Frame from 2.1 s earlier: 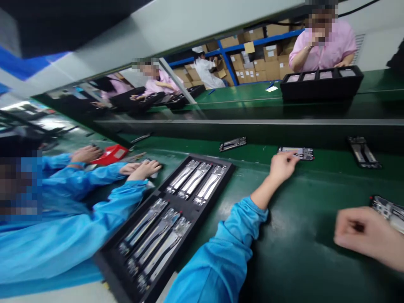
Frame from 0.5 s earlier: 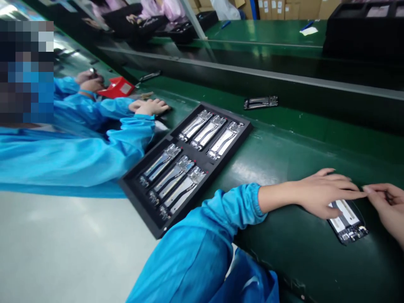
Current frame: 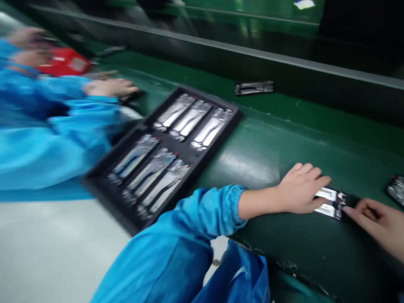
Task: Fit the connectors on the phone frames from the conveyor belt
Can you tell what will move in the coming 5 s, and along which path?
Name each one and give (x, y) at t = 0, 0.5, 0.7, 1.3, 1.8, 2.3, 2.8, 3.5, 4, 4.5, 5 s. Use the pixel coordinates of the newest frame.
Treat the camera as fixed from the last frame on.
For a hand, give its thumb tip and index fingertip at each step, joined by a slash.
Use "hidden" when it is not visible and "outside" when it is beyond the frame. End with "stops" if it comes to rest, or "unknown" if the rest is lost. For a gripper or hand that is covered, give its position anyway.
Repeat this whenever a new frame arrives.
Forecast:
black phone frame with silver plate: (321, 200) (309, 196) (304, 195) (305, 198) (304, 198) (305, 198) (305, 199) (303, 199) (312, 197) (308, 202) (309, 203)
left hand: (326, 200)/(327, 181) (331, 194)/(325, 197) (330, 195)/(326, 195) (329, 195)/(323, 197) (330, 197)/(323, 200) (329, 199)/(322, 203) (324, 197)/(323, 201) (332, 192)/(328, 194) (318, 218)/(337, 205) (319, 223)/(333, 203) (322, 224)/(333, 203)
right hand: (344, 211)/(357, 220) (328, 215)/(343, 220) (331, 215)/(345, 223) (333, 206)/(339, 221) (329, 204)/(337, 220) (333, 203)/(340, 216) (332, 202)/(338, 215) (334, 202)/(348, 219) (344, 213)/(335, 213) (352, 198)/(351, 217) (342, 199)/(342, 213)

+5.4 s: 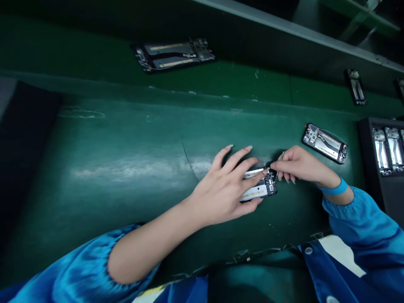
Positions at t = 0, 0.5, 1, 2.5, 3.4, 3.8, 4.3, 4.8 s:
black phone frame with silver plate: (246, 185) (243, 185) (243, 189) (244, 190) (242, 192) (243, 191) (244, 193) (254, 184)
left hand: (260, 198)/(266, 175) (259, 195)/(264, 178) (224, 176)/(228, 182) (227, 177)/(230, 183) (246, 169)/(251, 175) (249, 166)/(255, 172) (258, 167)/(254, 168) (262, 166)/(266, 165)
right hand: (268, 166)/(278, 179) (269, 170)/(275, 183) (268, 174)/(276, 184) (268, 174)/(276, 184) (269, 172)/(273, 182) (269, 172)/(273, 183) (267, 171)/(274, 182) (271, 166)/(268, 172)

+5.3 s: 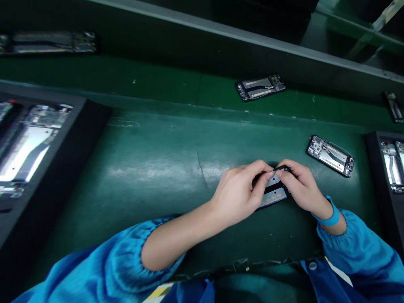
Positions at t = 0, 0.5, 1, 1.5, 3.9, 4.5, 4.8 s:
black phone frame with silver plate: (261, 189) (271, 192) (277, 212) (319, 146) hidden (352, 110) (352, 110)
black phone frame with silver plate: (260, 87) (260, 87) (260, 87) (260, 87) (236, 190) (239, 207) (236, 205)
left hand: (268, 175)/(273, 177) (264, 177)/(271, 176) (268, 181)/(272, 180) (234, 139)/(233, 121) (262, 185)/(259, 159) (253, 186)/(251, 191) (257, 187)/(254, 191)
right hand: (277, 171)/(276, 181) (275, 173)/(280, 184) (273, 179)/(276, 190) (315, 121)/(311, 133) (270, 189)/(278, 187) (266, 201)/(274, 199) (267, 193)/(273, 203)

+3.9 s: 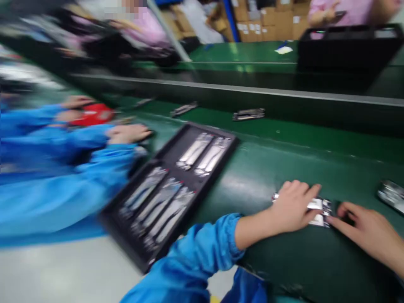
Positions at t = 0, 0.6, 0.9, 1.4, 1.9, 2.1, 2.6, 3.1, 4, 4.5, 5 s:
black phone frame with silver plate: (303, 209) (305, 225) (304, 221) (301, 220) (301, 222) (302, 221) (302, 226) (302, 222) stops
thin metal tweezers: hidden hidden hidden hidden hidden hidden hidden hidden (347, 216) (338, 217) (334, 209)
left hand: (323, 215)/(320, 188) (315, 212)/(311, 216) (319, 214)/(314, 218) (319, 216)/(315, 220) (317, 216)/(315, 221) (316, 215)/(315, 221) (315, 210)/(315, 216) (322, 221)/(322, 212) (316, 248)/(323, 220) (316, 247)/(322, 219) (315, 244)/(321, 220)
right hand: (329, 223)/(338, 225) (325, 234)/(334, 236) (327, 225)/(335, 239) (326, 224)/(332, 236) (326, 221)/(333, 233) (327, 220)/(333, 233) (327, 222)/(334, 234) (336, 207)/(333, 220) (337, 212)/(343, 231) (328, 215)/(333, 228) (326, 216)/(335, 234)

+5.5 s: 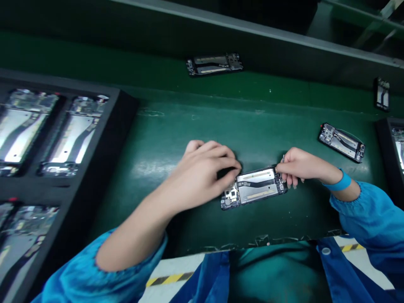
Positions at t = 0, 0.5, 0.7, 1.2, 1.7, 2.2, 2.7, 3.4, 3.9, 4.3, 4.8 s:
black phone frame with silver plate: (254, 187) (250, 187) (251, 188) (253, 188) (254, 187) (255, 189) (253, 192) (258, 192) (258, 190) (263, 186) (280, 176)
left hand: (243, 173)/(246, 172) (235, 171)/(237, 179) (235, 173)/(238, 179) (239, 176)/(240, 179) (238, 175)/(241, 179) (239, 175)/(241, 180) (264, 163)/(268, 170) (264, 164)/(266, 169) (268, 163)/(269, 169) (267, 169)/(265, 169) (272, 162)/(270, 163)
right hand: (278, 172)/(285, 183) (278, 172)/(283, 185) (278, 173)/(283, 184) (277, 172)/(283, 183) (278, 172)/(283, 183) (277, 172)/(283, 183) (277, 172)/(282, 182) (277, 172)/(281, 180) (275, 172)/(281, 181) (292, 150)/(281, 154) (280, 159)/(276, 166)

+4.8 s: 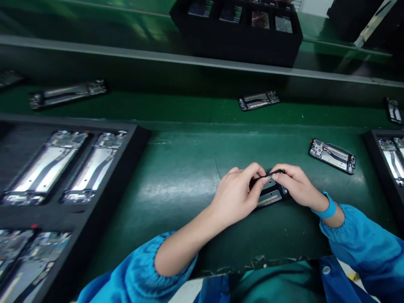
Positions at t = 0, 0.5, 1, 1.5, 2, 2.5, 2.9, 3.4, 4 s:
black phone frame with silver plate: (260, 194) (267, 190) (313, 118) (331, 107) stops
black phone frame with silver plate: (259, 100) (259, 100) (259, 100) (256, 122) (267, 175) (244, 196) (244, 201) stops
left hand: (265, 178)/(264, 179) (267, 176)/(266, 177) (259, 116)/(246, 90) (253, 138)/(236, 105) (271, 178)/(277, 158) (263, 186)/(261, 170) (260, 186)/(259, 190) stops
right hand: (272, 175)/(270, 182) (274, 172)/(277, 182) (311, 128)/(316, 134) (309, 130)/(310, 127) (314, 132)/(321, 131) (276, 183)/(284, 190) (270, 194)/(283, 200) (269, 191)/(275, 202) (268, 188)/(276, 201)

